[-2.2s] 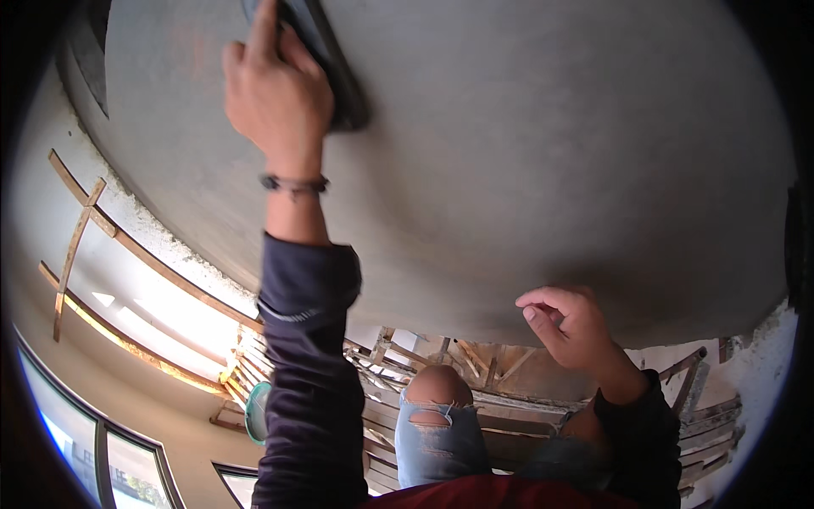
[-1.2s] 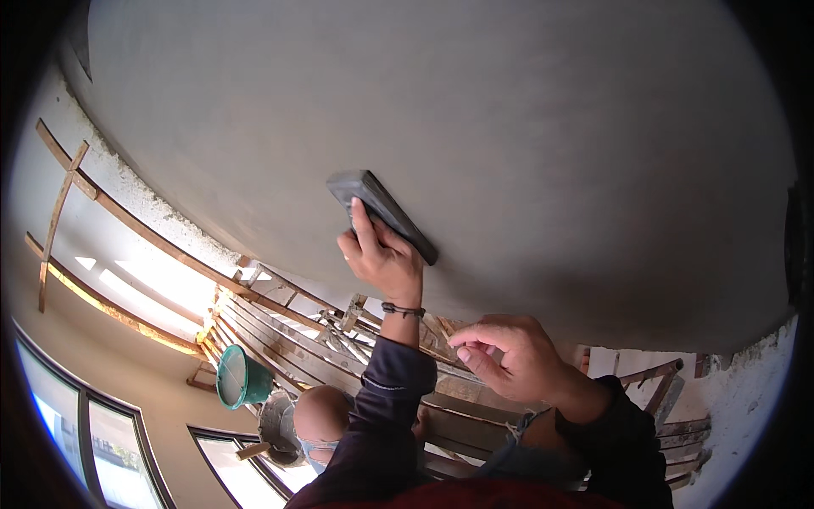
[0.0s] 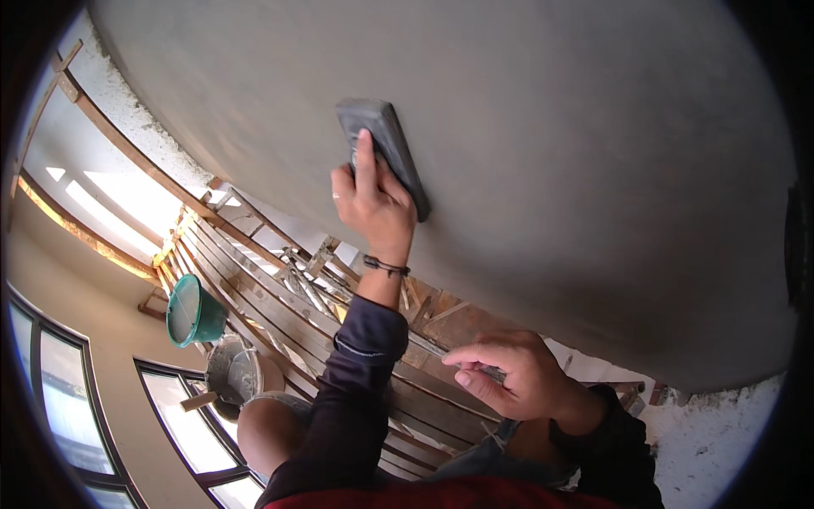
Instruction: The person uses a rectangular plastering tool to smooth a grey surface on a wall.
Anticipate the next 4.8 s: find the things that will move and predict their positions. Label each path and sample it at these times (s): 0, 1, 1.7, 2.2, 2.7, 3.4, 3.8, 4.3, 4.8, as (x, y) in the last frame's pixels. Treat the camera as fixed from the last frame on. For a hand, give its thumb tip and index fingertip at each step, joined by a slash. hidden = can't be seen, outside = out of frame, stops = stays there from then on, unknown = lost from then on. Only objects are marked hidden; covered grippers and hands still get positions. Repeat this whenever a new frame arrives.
dark grey rectangular plastering float: (384, 153) (481, 248) (472, 246) (461, 205) (463, 77) (519, 259) (520, 264) (631, 15) (449, 181)
left hand: (378, 161)/(363, 133) (477, 249)/(476, 227) (466, 248)/(461, 226) (451, 208)/(438, 178) (450, 81)/(441, 18) (520, 290)/(516, 257) (510, 288)/(508, 257) (357, 235)/(370, 200) (281, 232)/(294, 190)
right hand: (459, 376)/(453, 360) (460, 393)/(448, 371) (457, 400)/(450, 378) (453, 400)/(444, 377) (461, 395)/(451, 373) (515, 313)/(521, 284) (503, 293)/(528, 277) unknown

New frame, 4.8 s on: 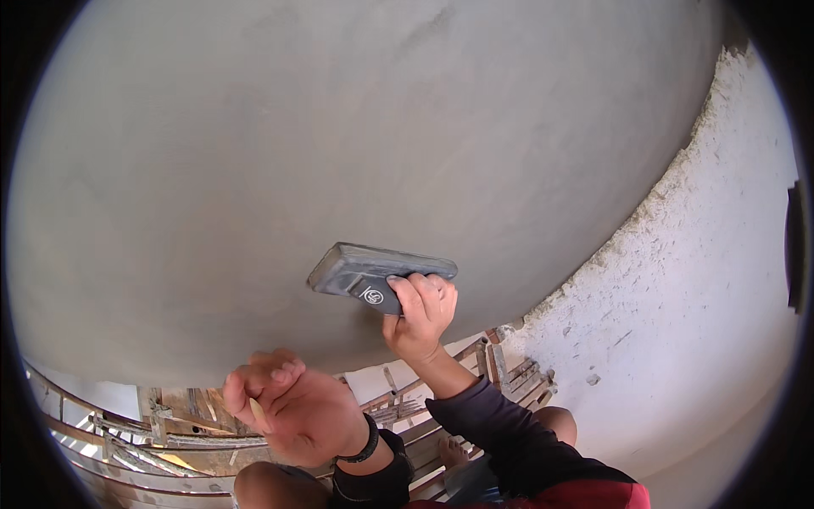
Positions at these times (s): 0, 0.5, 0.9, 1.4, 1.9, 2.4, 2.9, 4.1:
dark grey rectangular plastering float: (379, 275) (486, 203) (476, 239) (384, 334) (435, 308) (512, 250) (327, 349) (288, 364)
left hand: (258, 422)/(223, 359) (251, 432)/(220, 368) (282, 429)/(256, 363) (329, 405)/(322, 339) (356, 391)/(351, 330) (327, 417)/(317, 360) (378, 501)/(355, 451) (323, 499)/(306, 448)
right hand: (389, 289)/(397, 265) (483, 216)/(507, 211) (474, 253)/(500, 248) (387, 336)/(407, 328) (437, 312)/(459, 310) (517, 249)/(524, 255) (329, 371)/(344, 352) (305, 381)/(315, 358)

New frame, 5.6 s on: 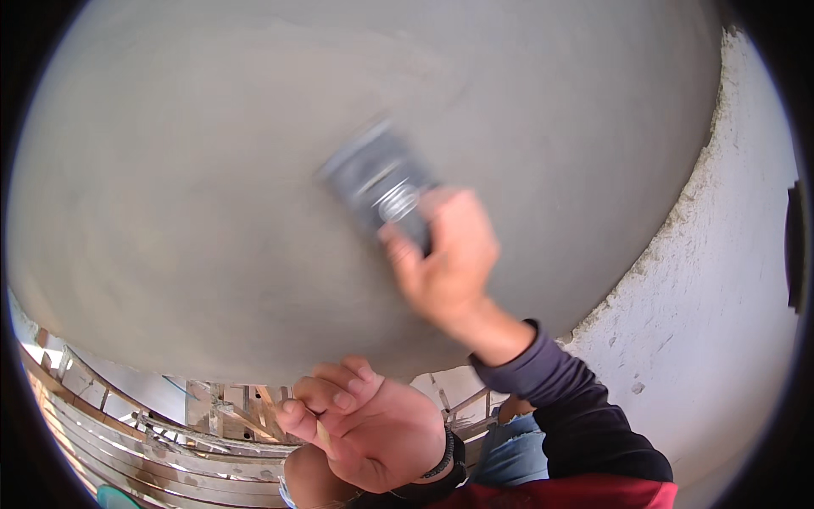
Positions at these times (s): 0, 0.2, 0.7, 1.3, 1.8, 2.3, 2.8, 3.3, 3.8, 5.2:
dark grey rectangular plastering float: (385, 188) (554, 76) (432, 94) (279, 194) (279, 229) (278, 237) (161, 44) (215, 294) (192, 302) (198, 378)
left hand: (323, 439)/(297, 407) (315, 427)/(285, 392) (286, 438)/(256, 402) (299, 445)/(263, 406) (296, 311)/(271, 294) (300, 243)/(247, 258) (153, 49)/(138, 21) (204, 293)/(177, 283) (183, 303)/(156, 297) (185, 377)/(178, 380)
right hand: (403, 225)/(422, 201) (539, 68)/(567, 73) (422, 126)/(451, 103) (324, 207)/(324, 193) (287, 265)/(281, 245) (399, 310)/(386, 292) (434, 421)/(420, 411) (450, 414)/(434, 403) (471, 416)/(456, 400) (486, 400)/(474, 391)

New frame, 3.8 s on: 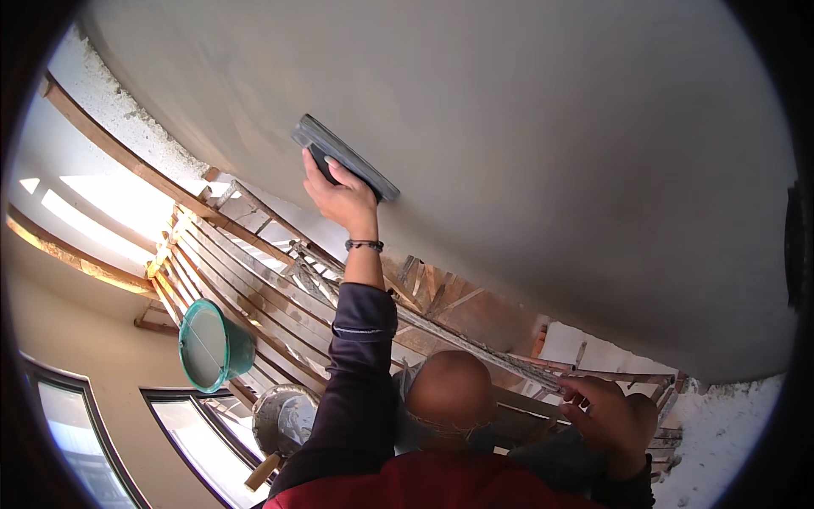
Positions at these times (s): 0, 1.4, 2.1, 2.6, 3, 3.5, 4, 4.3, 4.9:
dark grey rectangular plastering float: (345, 159) (349, 228) (373, 236) (349, 224) (406, 248) (448, 270) (420, 254) (458, 268) (463, 269)
left hand: (334, 158)/(304, 149) (335, 225)/(328, 225) (359, 234)/(350, 234) (333, 221)/(324, 222) (392, 247)/(381, 247) (434, 270)/(423, 267) (410, 254)/(395, 252) (446, 268)/(431, 266) (448, 266)/(433, 262)
right hand: (564, 409)/(567, 381) (592, 398)/(593, 379) (581, 392)/(583, 372) (597, 393)/(597, 374) (576, 386)/(575, 368) (571, 378)/(569, 360) (583, 394)/(583, 373) (567, 395)/(566, 373) (556, 390)/(555, 365)

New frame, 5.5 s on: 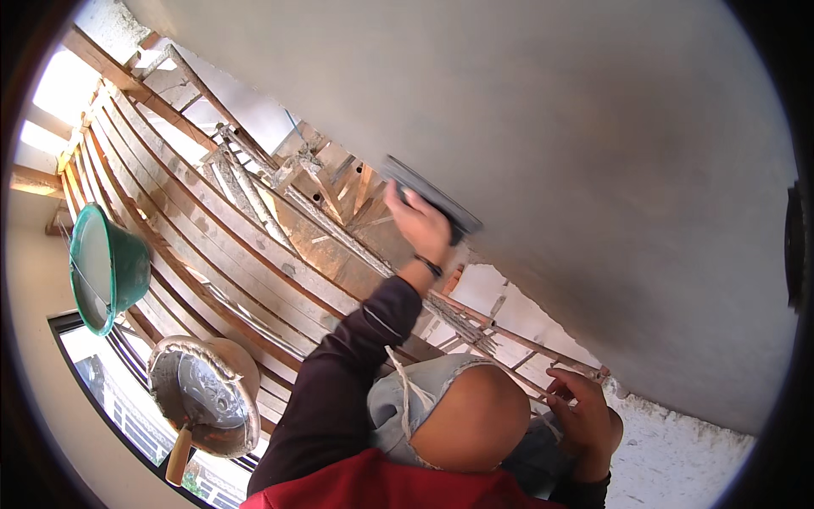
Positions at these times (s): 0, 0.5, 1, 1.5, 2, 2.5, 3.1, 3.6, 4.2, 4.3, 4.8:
dark grey rectangular plastering float: (430, 199) (477, 231) (327, 110) (300, 103) (366, 141) (397, 147) (373, 130) (298, 90) (293, 88) (350, 113) (252, 45)
left hand: (410, 190)/(387, 181) (464, 226)/(440, 209) (300, 98)/(286, 95) (276, 96)/(268, 95) (338, 132)/(326, 126) (385, 144)/(366, 129) (355, 125)/(336, 114) (270, 83)/(261, 81) (265, 79)/(257, 79) (328, 105)/(312, 96) (222, 31)/(214, 35)
right hand: (549, 401)/(553, 372) (548, 395)/(549, 367) (548, 389)/(549, 363) (543, 386)/(545, 362) (545, 372)/(543, 350) (543, 364)/(540, 344) (540, 367)/(538, 342) (547, 376)/(546, 353) (552, 386)/(553, 363) (545, 380)/(545, 356) (541, 384)/(542, 359)

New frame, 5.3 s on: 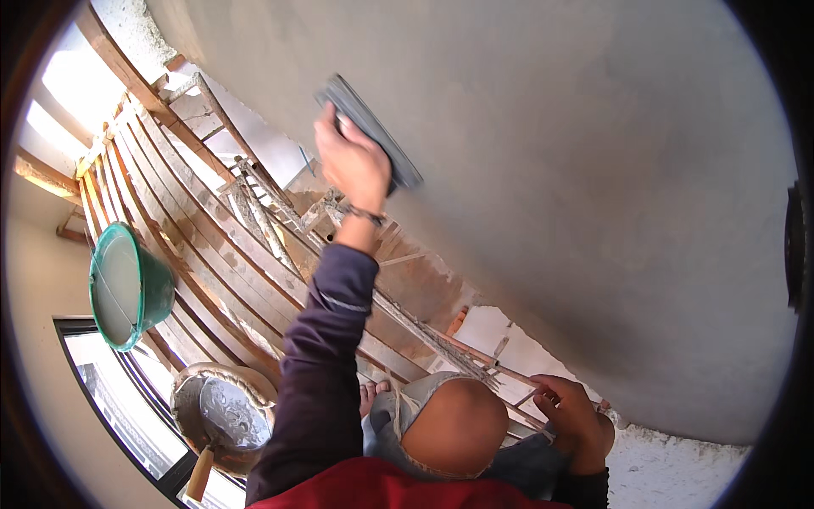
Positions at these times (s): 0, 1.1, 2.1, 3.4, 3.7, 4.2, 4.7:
dark grey rectangular plastering float: (370, 132) (370, 122) (362, 111) (473, 220) (467, 221) (333, 130) (377, 144)
left hand: (344, 121)/(328, 110) (343, 100)/(321, 87) (338, 96)/(319, 87) (458, 211)/(433, 191) (450, 211)/(432, 194) (307, 120)/(296, 114) (345, 129)/(333, 121)
right hand: (535, 401)/(533, 381) (545, 433)/(542, 410) (547, 468)/(550, 439) (485, 435)/(476, 408) (507, 428)/(500, 405) (529, 422)/(525, 395) (512, 418)/(502, 394)

